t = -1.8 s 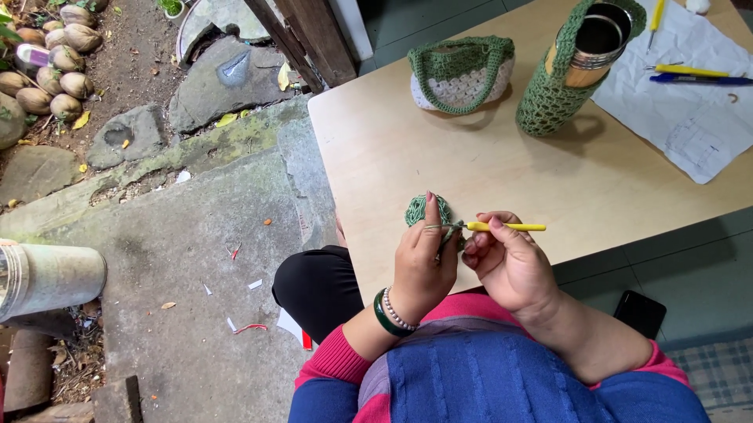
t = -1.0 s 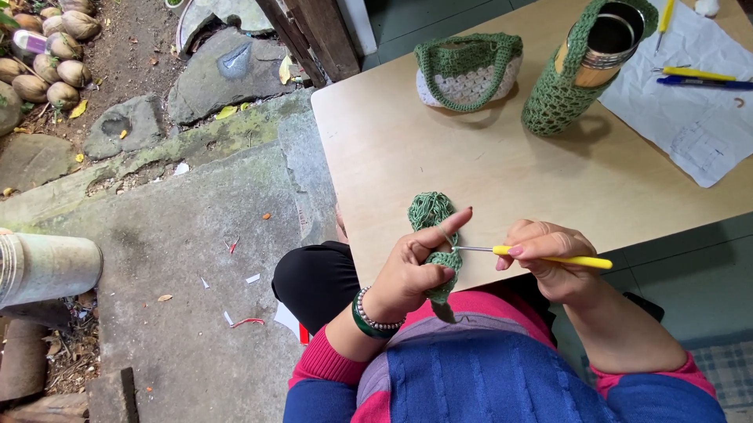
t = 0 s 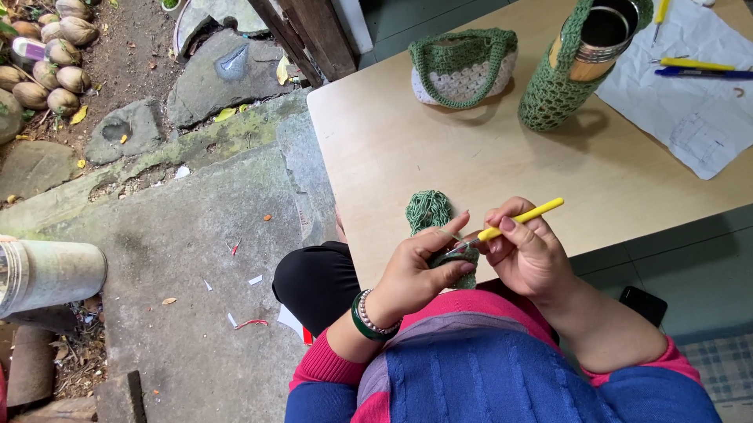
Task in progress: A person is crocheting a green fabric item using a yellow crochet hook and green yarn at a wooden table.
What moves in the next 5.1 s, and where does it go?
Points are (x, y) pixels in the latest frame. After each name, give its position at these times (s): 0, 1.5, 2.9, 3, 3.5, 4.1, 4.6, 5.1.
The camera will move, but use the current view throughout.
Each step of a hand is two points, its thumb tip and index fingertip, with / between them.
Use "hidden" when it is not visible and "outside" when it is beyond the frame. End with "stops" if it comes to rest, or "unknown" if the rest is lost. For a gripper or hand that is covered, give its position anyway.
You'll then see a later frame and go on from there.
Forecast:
yellow crochet hook: (506, 226) (516, 244) (506, 223) (499, 220) (491, 223) (505, 226) (529, 246) (510, 227)
green crocheted strip: (459, 263) (451, 261) (455, 255) (454, 254) (453, 252) (455, 250) (437, 272) (461, 267)
left hand: (471, 268)/(466, 215) (456, 256)/(455, 215) (460, 248)/(457, 208) (460, 249)/(452, 208) (453, 238)/(436, 197) (452, 234)/(427, 189) (448, 265)/(450, 213) (463, 259)/(462, 232)
right hand: (505, 222)/(498, 223) (503, 240)/(495, 244) (506, 218)/(493, 217) (499, 213)/(487, 214) (494, 214)/(484, 214) (506, 228)/(501, 218) (522, 254)/(515, 250) (509, 220)/(500, 225)

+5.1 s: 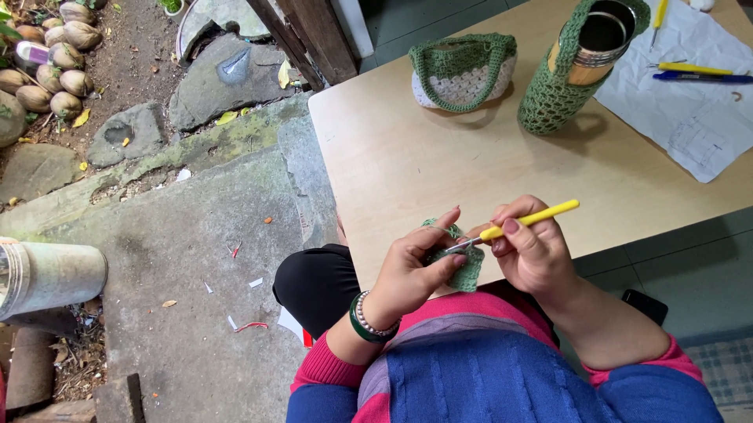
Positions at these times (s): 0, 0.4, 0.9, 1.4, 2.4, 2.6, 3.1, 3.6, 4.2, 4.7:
yellow crochet hook: (512, 227) (520, 222) (507, 255) (496, 275) (491, 228) (485, 229) (498, 238) (529, 250) (498, 225) (524, 217)
green crocheted strip: (462, 267) (457, 272) (456, 264) (443, 271) (457, 250) (455, 245) (454, 252) (445, 283) (468, 265) (520, 266)
left hand: (464, 259)/(464, 232) (457, 260)/(454, 209) (455, 256)/(453, 210) (447, 254)/(462, 210) (458, 240)/(430, 187) (452, 231)/(410, 190) (447, 239)/(412, 184) (453, 273)/(447, 208) (466, 257)/(433, 192) (418, 228)/(430, 232)
right hand: (510, 220)/(502, 225) (513, 219)/(511, 224) (482, 255)/(476, 246) (476, 285)/(473, 282) (491, 221)/(478, 219) (489, 224)/(478, 220) (502, 246)/(495, 234) (522, 261)/(510, 255) (493, 216)/(488, 223) (515, 223)/(506, 225)

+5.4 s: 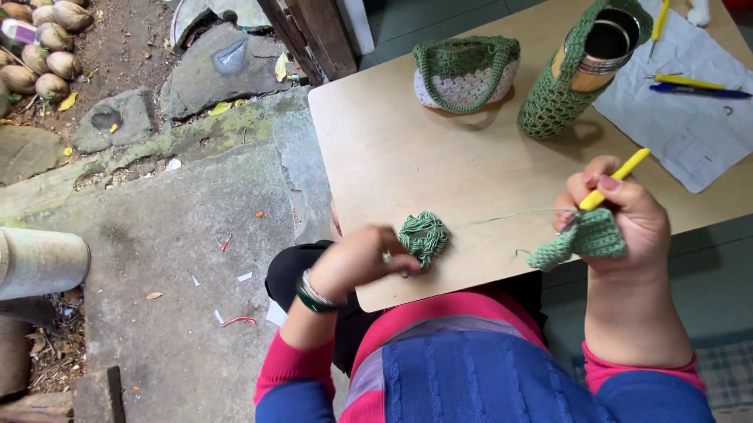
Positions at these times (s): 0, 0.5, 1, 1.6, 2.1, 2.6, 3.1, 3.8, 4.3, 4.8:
yellow crochet hook: (604, 190) (486, 194) (455, 191) (446, 175) (482, 181) stops
green crocheted strip: (579, 239) (476, 228) (436, 216) (435, 206) (443, 217) (458, 229) (451, 238) (440, 244) (446, 237) (451, 237)
green yarn ball: (422, 237) (452, 146) stops
left hand: (418, 268)/(410, 266) (433, 234)/(424, 219) (427, 230)/(426, 206) (433, 251)/(440, 234) (426, 235)/(420, 230) (438, 242)/(441, 222) (430, 255)/(435, 234) (418, 269)/(421, 258) (451, 276)/(460, 243) (472, 281)/(445, 222)
right hand: (603, 182)/(599, 181) (504, 181)/(501, 180) (470, 190)/(472, 197) (443, 207)/(452, 188) (460, 226)/(458, 204) (474, 239)/(472, 224) (440, 280)/(442, 229) (438, 282)/(445, 225) (447, 275)/(447, 229) (454, 270)/(457, 222)

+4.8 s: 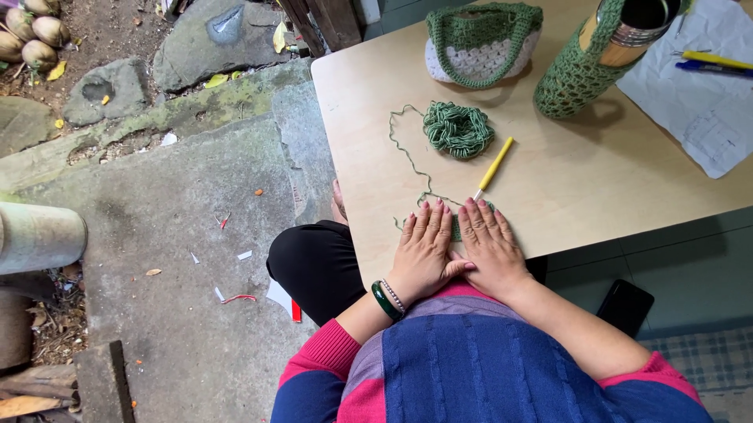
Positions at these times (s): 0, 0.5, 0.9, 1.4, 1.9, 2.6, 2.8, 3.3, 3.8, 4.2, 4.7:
left hand: (474, 271)/(448, 211) (479, 276)/(441, 204) (477, 270)/(443, 202) (478, 269)/(442, 202) (471, 267)/(431, 205) (465, 263)/(425, 204) (454, 265)/(409, 209) (441, 265)/(396, 216) (424, 252)/(403, 208) (438, 259)/(417, 211) (407, 233)/(413, 215)
right hand: (455, 259)/(460, 210) (450, 247)/(443, 205) (445, 247)/(446, 206) (444, 248)/(446, 205) (445, 248)/(457, 200) (461, 243)/(486, 194) (462, 243)/(487, 194) (460, 244)/(487, 194) (478, 239)/(518, 206) (485, 235)/(501, 208) (480, 222)/(475, 215)

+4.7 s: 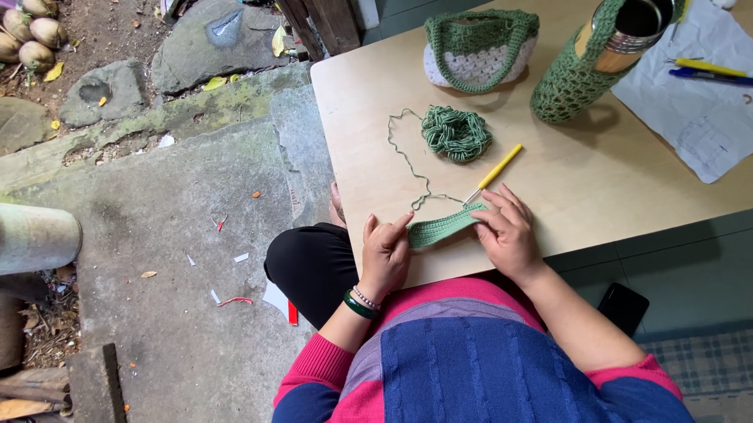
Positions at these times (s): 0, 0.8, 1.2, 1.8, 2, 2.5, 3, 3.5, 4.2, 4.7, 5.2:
green crocheted strip: (447, 226) (459, 195) (463, 206) (453, 204) (450, 203) (450, 202) (450, 203) (449, 203) (447, 204) (448, 210) (439, 223)
left hand: (405, 233)/(412, 215) (421, 231)/(433, 198) (450, 213)/(459, 199) (432, 213)/(425, 191) (423, 208)/(418, 203) (411, 200)/(416, 196) (420, 204)/(419, 204) (412, 203)/(412, 194) (410, 202)/(411, 192) (411, 215)/(415, 202) (386, 211)/(408, 204)
right hand: (478, 222)/(473, 215) (486, 202)/(482, 196) (485, 203)/(477, 199) (485, 201)/(483, 194) (484, 200)/(484, 192) (487, 200)/(485, 193) (486, 200)/(484, 193) (484, 201)/(482, 193) (483, 202)/(481, 195) (486, 206)/(480, 198) (485, 195)/(472, 187)

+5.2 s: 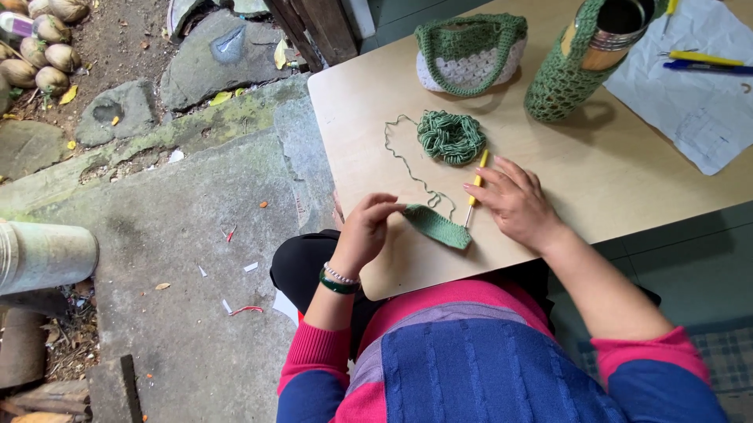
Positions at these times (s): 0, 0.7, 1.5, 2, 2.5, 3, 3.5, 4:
yellow crochet hook: (475, 188) (490, 216) (468, 223) (468, 215) (467, 213) (463, 221) (462, 231) (464, 232)
green crocheted strip: (437, 226) (444, 239) (443, 241) (441, 228) (442, 234) (440, 240) (431, 237) (433, 239)
left hand: (386, 216)/(406, 208) (445, 205)/(440, 199) (435, 229)/(441, 223) (445, 220)/(447, 209) (443, 226)/(446, 219) (443, 229)/(445, 227) (431, 211)/(436, 202) (438, 219)/(443, 209)
right hand: (482, 196)/(470, 189) (498, 222)/(502, 219) (452, 232)/(450, 230) (459, 216)/(451, 208) (464, 212)/(454, 210) (463, 221)/(457, 222) (469, 235)/(451, 209) (471, 238)/(458, 206)

